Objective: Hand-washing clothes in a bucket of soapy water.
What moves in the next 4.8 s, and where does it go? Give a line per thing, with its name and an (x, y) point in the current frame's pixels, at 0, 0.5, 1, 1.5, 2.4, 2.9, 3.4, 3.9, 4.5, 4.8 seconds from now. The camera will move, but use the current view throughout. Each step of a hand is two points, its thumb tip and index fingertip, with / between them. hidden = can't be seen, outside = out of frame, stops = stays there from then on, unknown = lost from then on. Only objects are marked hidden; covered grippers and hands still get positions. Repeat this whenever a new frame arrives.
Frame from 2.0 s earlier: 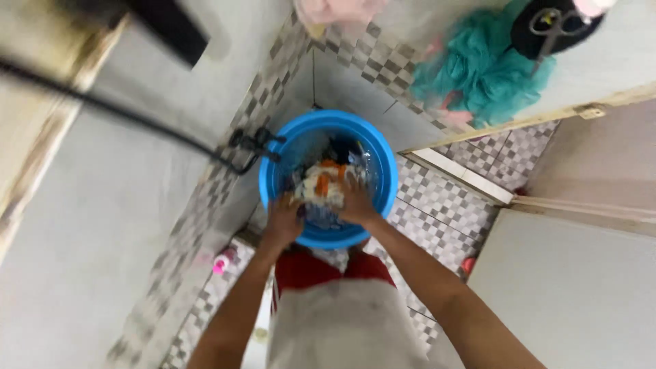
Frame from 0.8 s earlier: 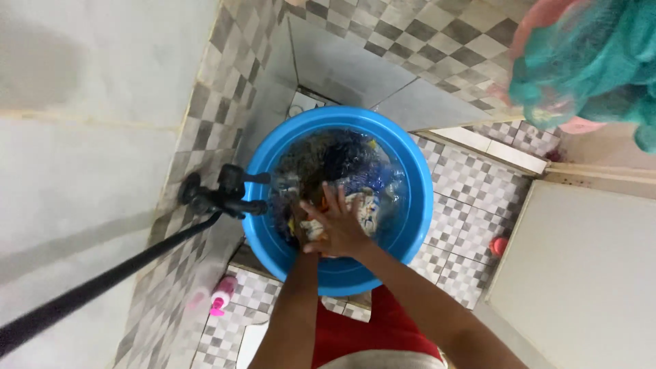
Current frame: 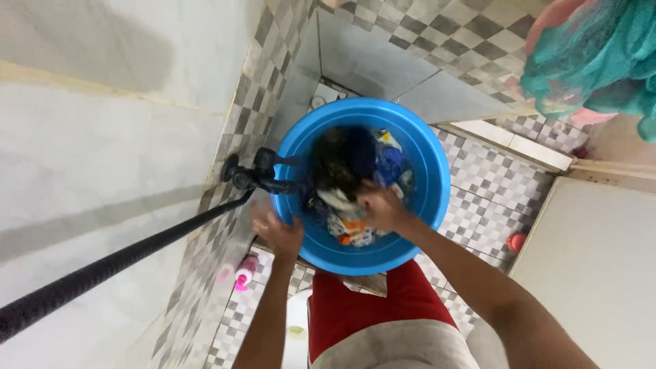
bundle of wet clothes: (354, 184) (346, 170) (346, 180) (343, 173) (343, 185) (347, 181) (346, 186) (346, 178) (344, 187) (348, 186)
left hand: (297, 214)/(283, 205) (288, 204)/(272, 201) (289, 201)/(270, 201) (289, 203)/(270, 204) (286, 211)/(267, 211) (288, 209)/(270, 208) (285, 211)/(264, 210) (287, 211)/(268, 211) stops
right hand: (360, 213)/(370, 205) (337, 196)/(340, 170) (361, 228)/(361, 206) (326, 192)/(327, 152) (333, 243)/(333, 196) (324, 208)/(326, 188) (360, 239)/(371, 200) (336, 206)/(342, 173) (364, 242)/(366, 186) (342, 188)/(333, 153)

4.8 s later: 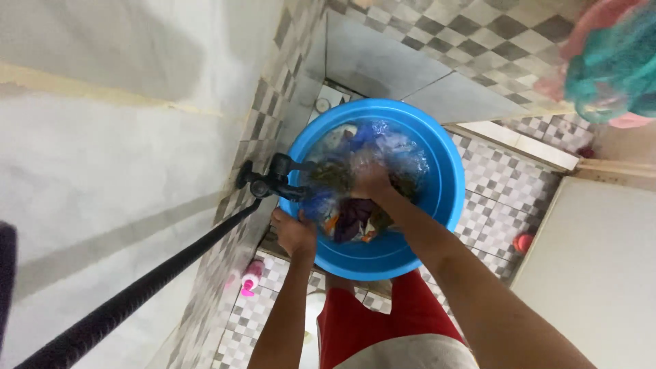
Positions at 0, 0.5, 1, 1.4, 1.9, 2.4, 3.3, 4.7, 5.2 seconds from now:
bundle of wet clothes: (359, 184) (356, 195) (362, 185) (354, 182) (371, 210) (362, 179) (357, 186) (358, 183) (360, 189)
right hand: (352, 186)/(344, 150) (372, 222)/(371, 208) (349, 224)/(351, 184) (345, 182)/(345, 159) (389, 242)/(418, 224) (345, 214)/(338, 165) (372, 231)/(372, 193) (367, 166)/(355, 156) (365, 240)/(358, 219)

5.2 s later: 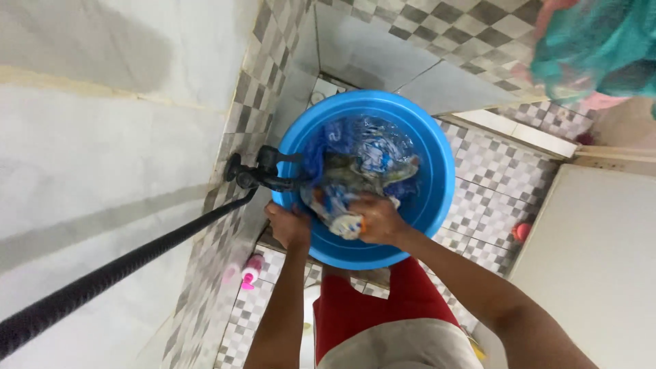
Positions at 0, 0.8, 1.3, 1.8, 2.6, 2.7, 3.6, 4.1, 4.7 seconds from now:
left hand: (296, 205)/(277, 205) (298, 201)/(281, 204) (298, 203)/(281, 205) (297, 201)/(278, 202) (297, 200)/(280, 204) (297, 201)/(280, 204) (299, 203)/(276, 200) (295, 202)/(277, 203) (297, 222)/(281, 226)
right hand: (359, 231)/(351, 210) (343, 194)/(331, 174) (380, 216)/(370, 173) (333, 183)/(335, 177) (355, 169)/(377, 136) (336, 162)/(360, 149) (350, 155)/(350, 152) (384, 202)/(380, 201) (359, 214)/(349, 207)

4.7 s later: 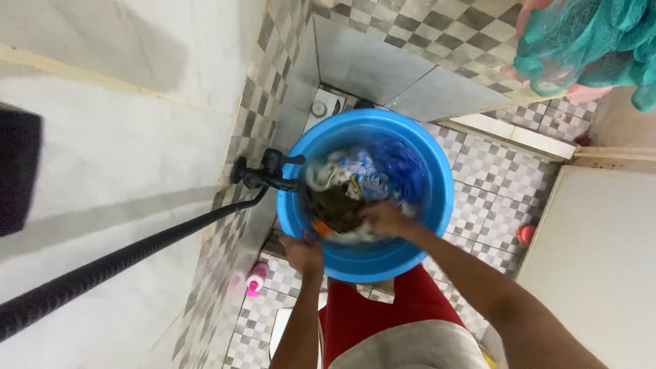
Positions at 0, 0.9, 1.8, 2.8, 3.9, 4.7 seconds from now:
bundle of wet clothes: (359, 190) (362, 195) (359, 197) (365, 189) (373, 195) (369, 203)
left hand: (306, 231)/(291, 235) (323, 228)/(306, 210) (322, 236)/(316, 217) (324, 233)/(322, 219) (328, 235)/(325, 222) (328, 236)/(324, 225)
right hand: (368, 223)/(358, 216) (374, 162)/(381, 151) (355, 182)/(349, 149) (381, 231)/(359, 199) (362, 237)/(363, 201) (378, 250)/(380, 231)

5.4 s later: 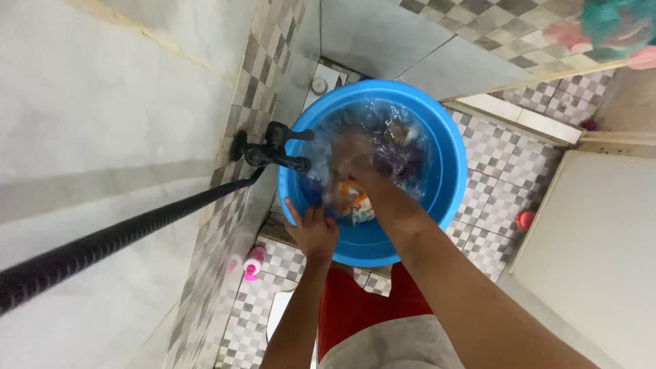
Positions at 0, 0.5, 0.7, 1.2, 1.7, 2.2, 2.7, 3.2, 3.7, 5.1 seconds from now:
bundle of wet clothes: (364, 169) (363, 184) (361, 179) (359, 176) (360, 178) (365, 168) (360, 180) (361, 170) (358, 178) (366, 184)
right hand: (337, 180)/(334, 153) (396, 244)/(387, 220) (361, 214)/(361, 166) (342, 177)/(338, 155) (383, 238)/(389, 215) (334, 189)/(329, 161) (397, 236)/(393, 208) (347, 203)/(347, 164) (357, 199)/(357, 177) (357, 209)/(365, 150)

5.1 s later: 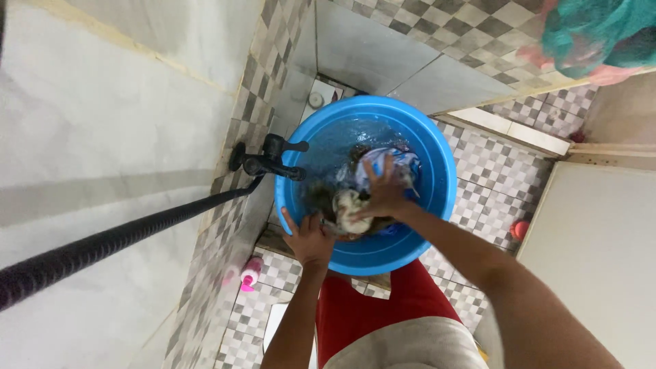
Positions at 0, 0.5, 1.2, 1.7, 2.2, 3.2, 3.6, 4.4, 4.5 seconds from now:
bundle of wet clothes: (364, 193) (357, 190) (356, 186) (355, 187) (351, 190) (360, 182) (357, 182) (349, 178) (346, 182)
left hand: (317, 224)/(316, 216) (321, 229)/(316, 218) (312, 222)/(309, 212) (314, 216)/(311, 210) (313, 212)/(310, 200) (315, 218)/(314, 210) stops
right hand: (354, 217)/(364, 159) (344, 179)/(349, 166) (361, 224)/(370, 170) (334, 173)/(335, 151) (368, 189)/(376, 156) (319, 171)/(323, 157) (381, 225)/(375, 202) (332, 183)/(333, 167) (350, 212)/(342, 186)

